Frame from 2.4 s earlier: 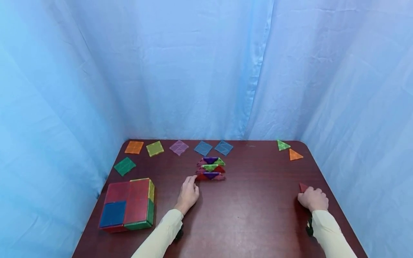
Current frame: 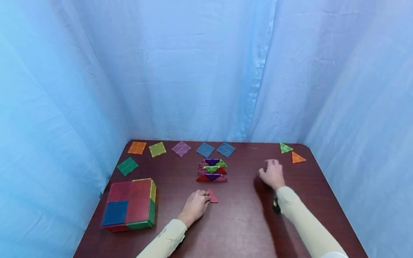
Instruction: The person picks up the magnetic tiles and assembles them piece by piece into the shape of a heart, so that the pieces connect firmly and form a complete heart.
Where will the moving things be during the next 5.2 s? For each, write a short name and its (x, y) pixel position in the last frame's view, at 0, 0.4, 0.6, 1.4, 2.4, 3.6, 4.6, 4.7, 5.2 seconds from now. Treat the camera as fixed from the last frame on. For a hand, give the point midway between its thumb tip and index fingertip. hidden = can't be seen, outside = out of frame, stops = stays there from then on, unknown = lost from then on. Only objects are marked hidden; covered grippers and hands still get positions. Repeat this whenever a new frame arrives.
orange triangle tile: (297, 158) (297, 158) (298, 157) (271, 170) (224, 195) (217, 193) stops
right hand: (266, 165) (289, 159) (287, 162) (271, 176) (228, 199) (221, 202) (267, 164) (273, 163) (279, 156)

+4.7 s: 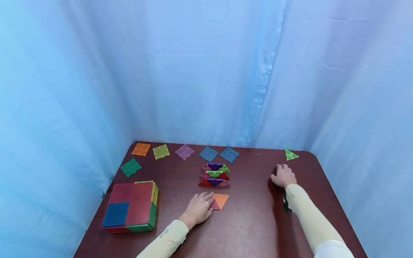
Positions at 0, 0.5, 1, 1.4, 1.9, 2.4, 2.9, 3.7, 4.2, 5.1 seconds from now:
pinkish-red triangle tile: (214, 204) (214, 204) (214, 204) (214, 204) (214, 204) (214, 204) (214, 204) (212, 203) (211, 195) (210, 196)
lime green triangle tile: (290, 156) (290, 155) (282, 164) (265, 177) (239, 199) (229, 204) (229, 204) (228, 204) (228, 195) (226, 197)
left hand: (217, 202) (217, 202) (216, 201) (217, 202) (217, 202) (217, 201) (217, 202) (217, 199) (215, 192) (214, 191)
right hand: (277, 169) (284, 163) (282, 167) (268, 180) (242, 200) (230, 200) (229, 200) (229, 201) (227, 194) (242, 166)

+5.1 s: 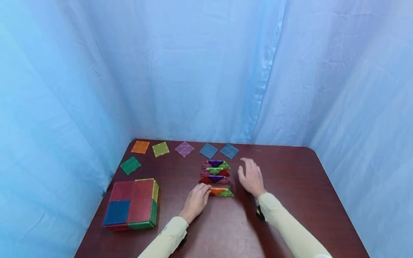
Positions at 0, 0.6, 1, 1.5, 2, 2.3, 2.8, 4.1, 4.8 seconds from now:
pinkish-red triangle tile: (211, 193) (211, 193) (210, 193) (210, 193) (217, 197) (218, 197) (220, 198) (215, 201) (215, 201)
orange triangle tile: (218, 191) (218, 192) (218, 192) (218, 192) (225, 195) (225, 195) (227, 197) stops
lime green triangle tile: (227, 193) (227, 193) (226, 193) (226, 193) (233, 197) (234, 198) (235, 200) stops
blue square tile: (229, 151) (229, 151) (246, 159) (253, 169) (257, 180) (247, 187) (240, 190) stops
left hand: (215, 188) (215, 189) (215, 189) (215, 189) (221, 193) (223, 193) (223, 194) (209, 177) (212, 177)
right hand: (242, 162) (237, 155) (249, 161) (258, 168) (258, 178) (248, 185) (241, 188) stops

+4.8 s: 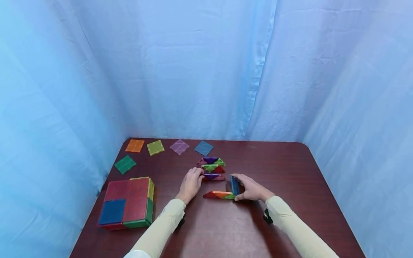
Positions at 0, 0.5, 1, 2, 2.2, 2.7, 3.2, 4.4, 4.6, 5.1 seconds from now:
light purple square tile: (179, 147) (179, 147) (179, 147) (179, 147) (179, 147) (179, 147) (180, 149) (182, 168) (184, 170) (187, 179)
left hand: (207, 174) (211, 175) (215, 177) (209, 181) (204, 180) (190, 160) (187, 163) (187, 173) (187, 175) (189, 180)

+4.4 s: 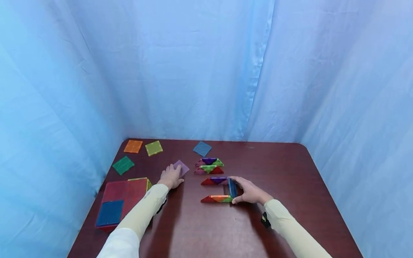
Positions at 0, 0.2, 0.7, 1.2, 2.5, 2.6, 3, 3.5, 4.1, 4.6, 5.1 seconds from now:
light purple square tile: (181, 168) (182, 170) (185, 179) (194, 182) (221, 188) stops
yellow square tile: (154, 148) (154, 148) (154, 148) (154, 148) (154, 148) (154, 148) (154, 148) (154, 148) (149, 147) (155, 149) (172, 163)
left hand: (186, 174) (185, 175) (187, 181) (196, 183) (225, 189) (225, 189) (224, 190) (203, 157) (170, 144) (169, 158) (185, 171)

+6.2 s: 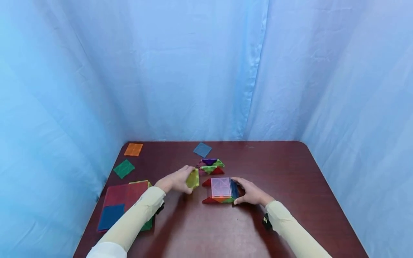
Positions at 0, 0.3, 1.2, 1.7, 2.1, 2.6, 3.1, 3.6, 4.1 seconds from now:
pinkish-red triangle tile: (210, 201) (210, 201) (210, 201) (210, 201) (210, 200) (209, 200) (214, 200) (238, 188) (249, 178)
orange triangle tile: (221, 200) (221, 200) (221, 200) (221, 200) (219, 198) (217, 199) (223, 199) (248, 187) (258, 181)
lime green triangle tile: (229, 201) (229, 201) (229, 201) (229, 201) hidden hidden hidden (256, 200) (260, 195)
red, purple and pink tile trapezoid: (208, 183) hidden hidden hidden hidden hidden hidden hidden (245, 188)
light purple square tile: (221, 187) (221, 187) (221, 187) (221, 187) (220, 187) (219, 188) (226, 188) (255, 182) hidden
yellow square tile: (193, 179) (205, 187) (205, 189) (205, 189) (206, 189) (206, 189) (212, 189) (237, 179) (244, 173)
multicolored magnetic tile box: (125, 206) (125, 206) (125, 206) (125, 206) (125, 206) (127, 206) (140, 209) (185, 213) (215, 210)
left hand: (198, 179) (208, 187) (204, 195) (172, 180) (117, 186) (113, 193) (129, 198) (169, 198) (199, 198)
right hand: (234, 188) (234, 188) (234, 188) (232, 187) (223, 187) (217, 189) (224, 189) (250, 181) (260, 176)

